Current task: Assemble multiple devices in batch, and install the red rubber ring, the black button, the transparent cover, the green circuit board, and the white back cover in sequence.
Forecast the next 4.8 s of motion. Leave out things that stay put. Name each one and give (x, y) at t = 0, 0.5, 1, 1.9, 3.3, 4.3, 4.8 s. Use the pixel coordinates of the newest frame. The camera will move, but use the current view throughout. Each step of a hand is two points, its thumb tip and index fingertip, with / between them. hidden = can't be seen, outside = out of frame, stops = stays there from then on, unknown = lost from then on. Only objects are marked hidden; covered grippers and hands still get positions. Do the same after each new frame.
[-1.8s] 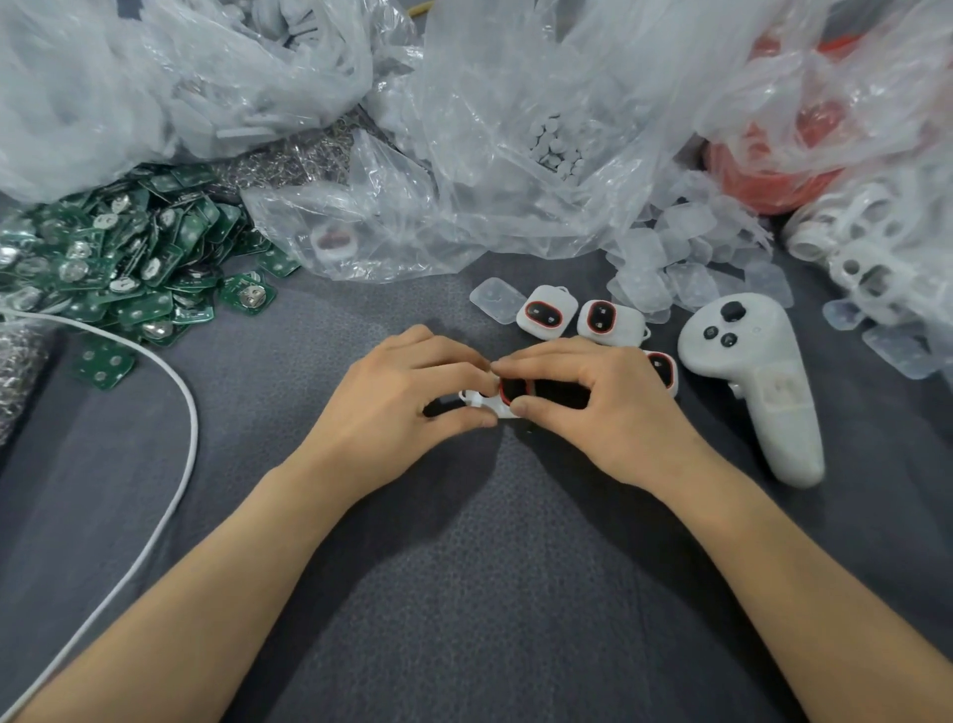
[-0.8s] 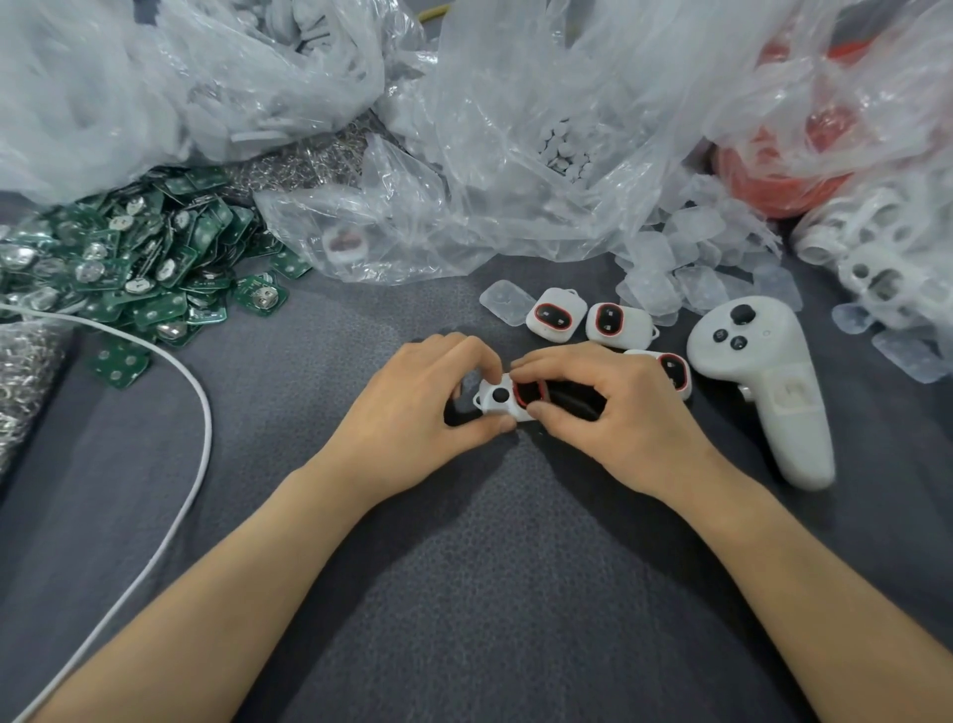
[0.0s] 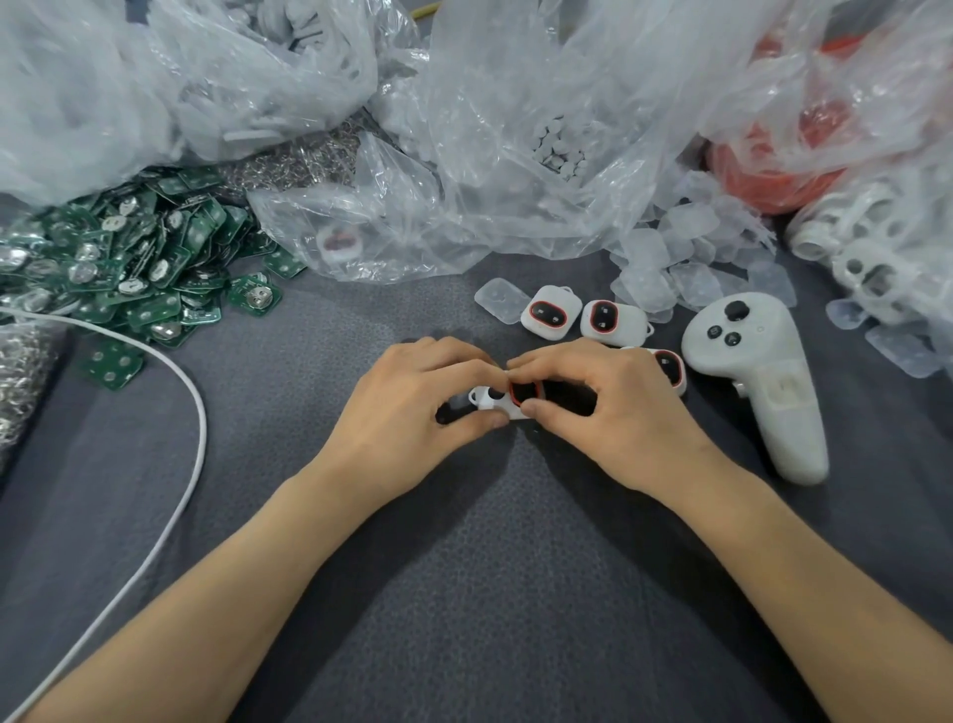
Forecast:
red rubber ring: (524, 392) (524, 395) (511, 393) (513, 380) (516, 400) (518, 424) (516, 413)
left hand: (510, 413)/(509, 387) (512, 426)/(516, 392) (528, 402)/(531, 349) (506, 385)/(513, 377) (503, 386)/(532, 394) (515, 401)/(525, 412) (512, 417)/(504, 428)
right hand: (523, 406)/(501, 372) (531, 394)/(518, 337) (525, 405)/(513, 377) (513, 396)/(509, 361) (531, 378)/(533, 374) (543, 399)/(541, 422) (518, 415)/(525, 409)

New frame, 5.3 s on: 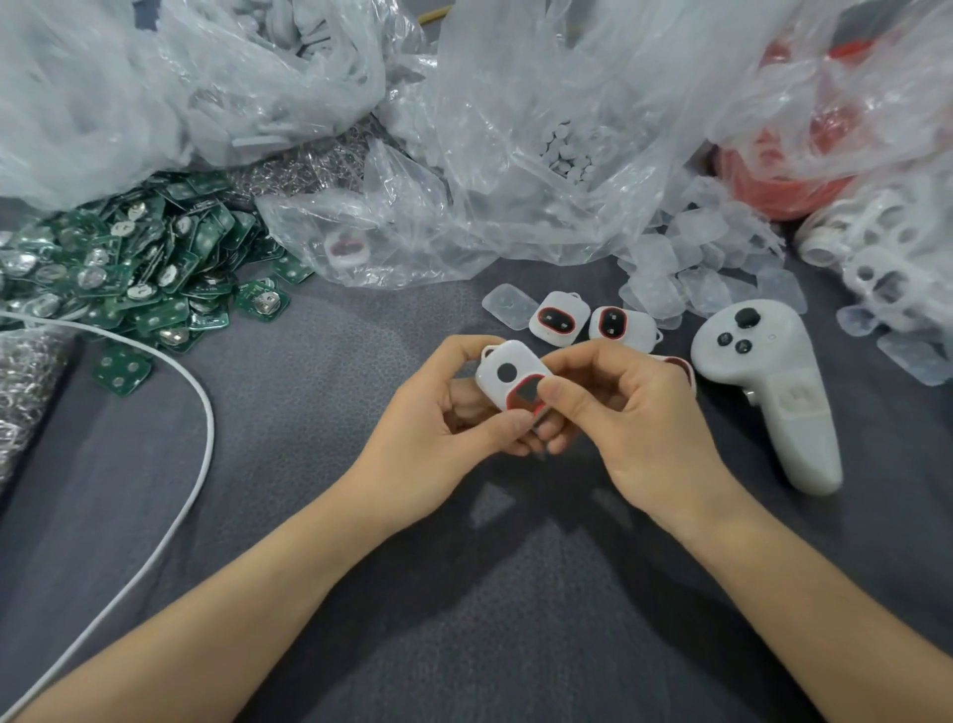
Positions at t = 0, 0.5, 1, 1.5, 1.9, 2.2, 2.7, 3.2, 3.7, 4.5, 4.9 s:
white device shell: (514, 380) (509, 392) (514, 397) (587, 394) (765, 439) (799, 478) (774, 455) (514, 348) (490, 364) (507, 366) (522, 386)
red rubber ring: (527, 398) (521, 409) (525, 423) hidden hidden hidden (772, 433) hidden hidden hidden hidden
black oval button: hidden hidden hidden hidden hidden hidden hidden (615, 307) (547, 340) (523, 367) (522, 371)
left hand: (529, 417)/(520, 362) (512, 393)/(514, 380) (517, 403)/(522, 377) (615, 387)/(655, 343) (789, 406)/(826, 423) (811, 450)/(879, 487) (784, 429)/(853, 426) (551, 325)/(560, 291) (532, 338)/(547, 358) (509, 348)/(529, 353) (529, 402)/(545, 375)
right hand: (534, 385)/(531, 372) (526, 408)/(519, 394) (522, 401)/(531, 409) (613, 358)/(603, 415) outside outside outside (631, 315)/(632, 298) (558, 351)/(551, 327) (535, 372)/(537, 370) (529, 375)/(553, 358)

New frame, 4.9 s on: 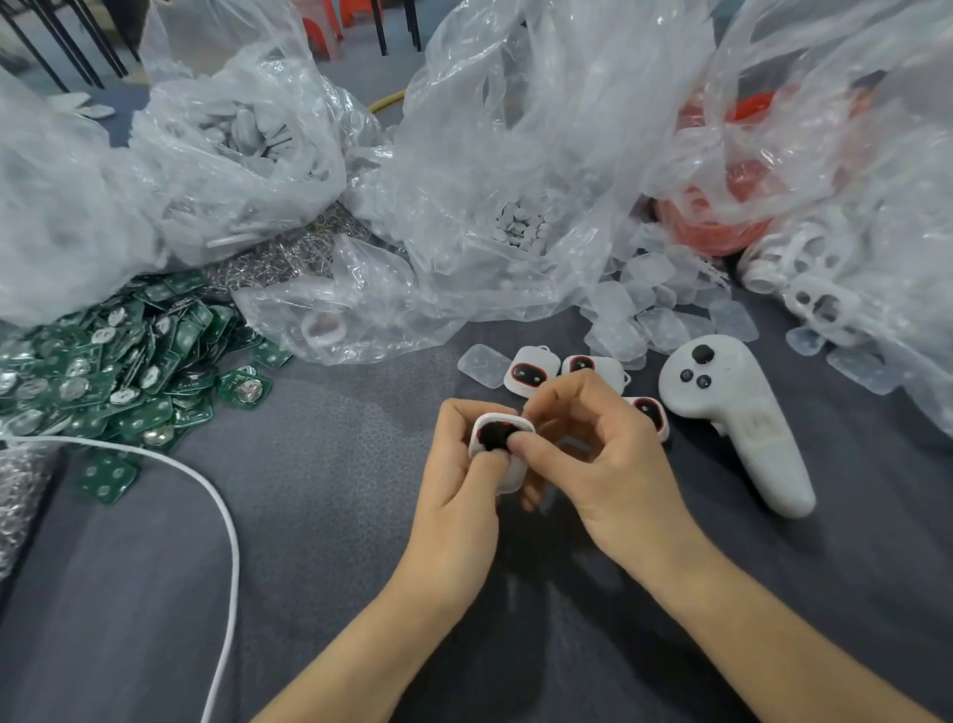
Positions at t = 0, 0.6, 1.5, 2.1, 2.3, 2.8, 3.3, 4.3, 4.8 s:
white device shell: (500, 450) (512, 450) (464, 443) (422, 418) (419, 421) (429, 422) (446, 420) (441, 396) (471, 415)
black oval button: (499, 435) (513, 433) (472, 430) (420, 404) (418, 408) (429, 406) (444, 405) (426, 398) (459, 420)
small white button: hidden hidden hidden hidden hidden (534, 296) (524, 361) (510, 397) (492, 406)
left hand: (509, 464)/(521, 436) (516, 437)/(523, 446) (475, 425)/(493, 405) (433, 417)/(438, 371) (425, 425)/(436, 368) (444, 424)/(449, 374) (452, 406)/(461, 370) (433, 390)/(421, 384) (467, 408)/(450, 406)
right hand: (506, 439)/(526, 420) (522, 432)/(515, 422) (585, 371)/(570, 370) (546, 260)/(525, 250) (553, 270)/(542, 261) (536, 305)/(535, 295) (533, 361)/(516, 372) (506, 405)/(506, 392) (493, 409)/(496, 402)

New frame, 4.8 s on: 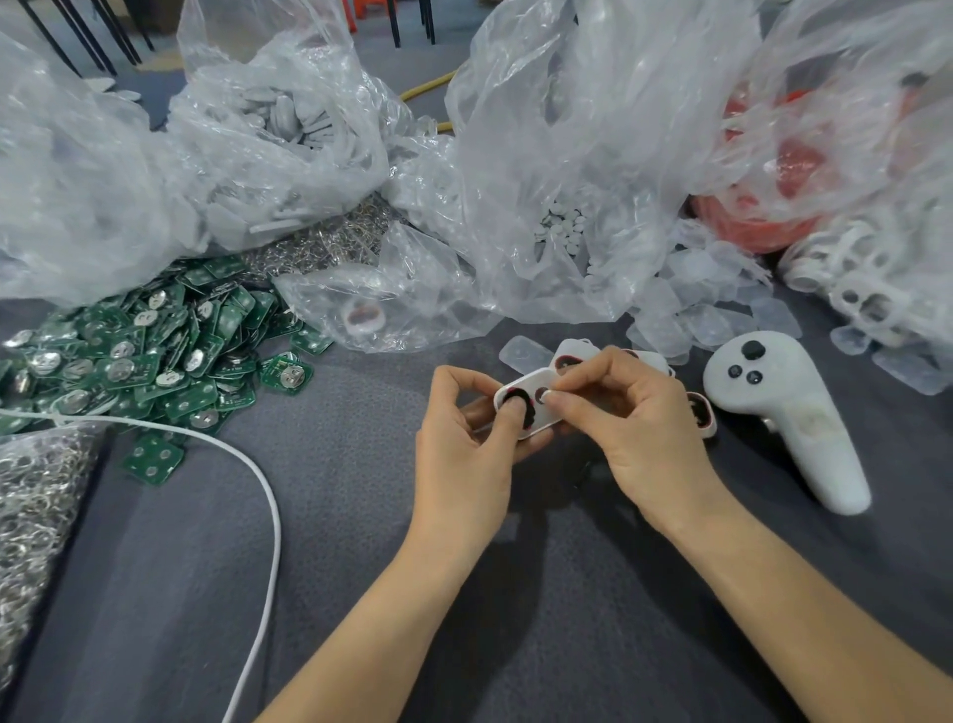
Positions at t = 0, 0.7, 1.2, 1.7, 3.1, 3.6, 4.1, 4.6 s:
white device shell: (529, 402) (542, 417) (553, 428) (554, 436) (556, 445) stops
black oval button: (517, 407) (529, 423) (541, 431) (541, 441) stops
transparent cover: (526, 355) (526, 355) (526, 355) (526, 355) (548, 403) (562, 415) (556, 436) (555, 443)
left hand: (518, 397)/(504, 394) (524, 412)/(516, 402) (573, 459)/(573, 371) (566, 466)/(535, 452) (509, 396)/(539, 398) (501, 400)/(528, 390) (533, 420)/(533, 397) (545, 471)/(551, 425)
right hand: (545, 399)/(552, 391) (546, 408)/(548, 381) (557, 422)/(548, 405) (551, 429)/(560, 407) (572, 393)/(575, 392) (584, 398)/(586, 408) (567, 416)/(575, 425) (569, 429)/(587, 414)

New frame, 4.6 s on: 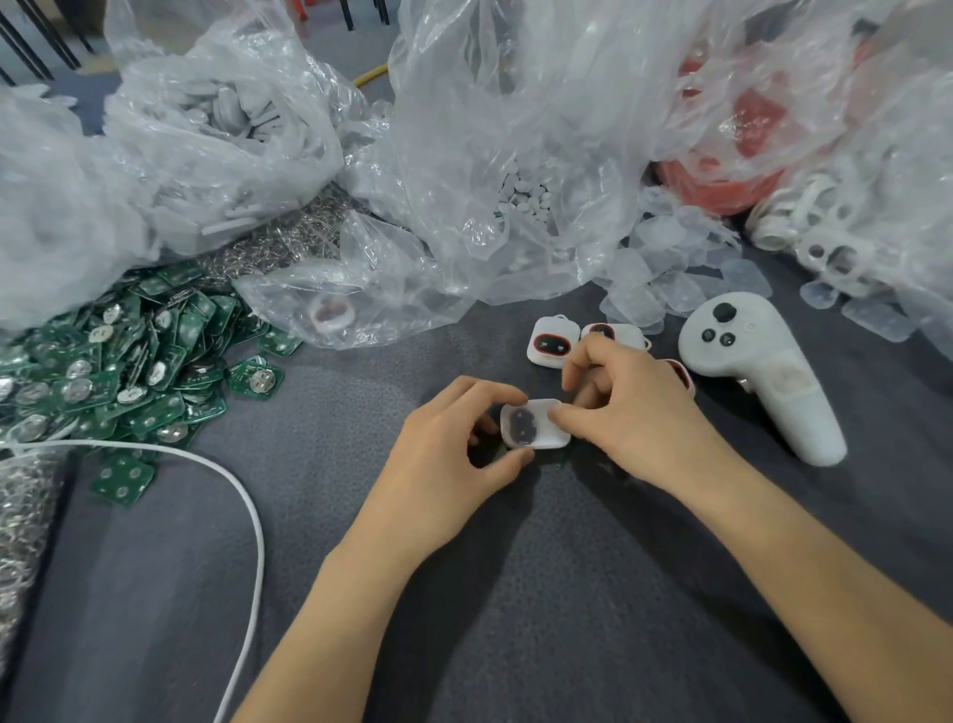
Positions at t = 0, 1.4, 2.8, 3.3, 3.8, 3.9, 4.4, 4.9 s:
white device shell: (536, 425) (535, 419) (485, 419) (500, 420) (515, 421) (520, 413) stops
black oval button: (523, 426) (525, 426) hidden hidden hidden (529, 411) (526, 404) (526, 404)
transparent cover: (535, 423) (535, 417) hidden hidden hidden (521, 412) stops
green circuit board: (258, 379) (258, 379) (258, 379) (277, 351) (500, 365) (529, 351) (518, 363) (536, 381)
left hand: (527, 452)/(529, 406) (540, 448)/(518, 432) (509, 424)/(487, 410) unknown
right hand: (548, 409)/(563, 392) (560, 402)/(545, 404) (293, 312)/(271, 323) (265, 352)/(266, 338) (501, 353)/(498, 341) (533, 339)/(530, 322) (527, 346)/(530, 338) (544, 354)/(538, 345)

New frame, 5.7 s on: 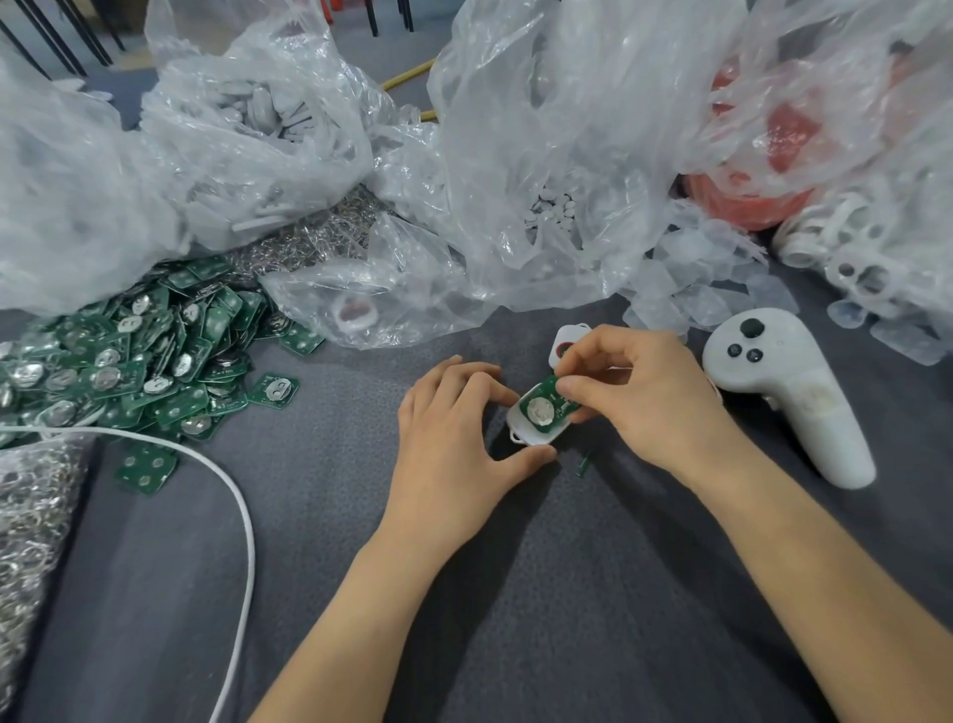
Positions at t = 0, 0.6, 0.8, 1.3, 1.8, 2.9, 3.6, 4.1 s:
white device shell: (536, 420) (539, 418) (537, 418) (536, 419) (540, 417) (525, 395) (522, 394) (542, 408)
green circuit board: (546, 407) (541, 415) (539, 417) (539, 416) (542, 415) (525, 394) (522, 394) (542, 408)
left hand: (554, 449)/(515, 402) (558, 452)/(517, 404) (558, 452)/(518, 403) (559, 450)/(519, 400) (547, 451)/(522, 433) (522, 400)/(535, 392) (522, 400)/(540, 392) (540, 416)/(560, 404)
right hand: (557, 385)/(556, 380) (548, 391)/(543, 387) (546, 390)/(540, 385) (542, 396)/(537, 390) (548, 390)/(548, 385) (535, 392)/(532, 365) (531, 390)/(525, 356) (542, 392)/(532, 361)

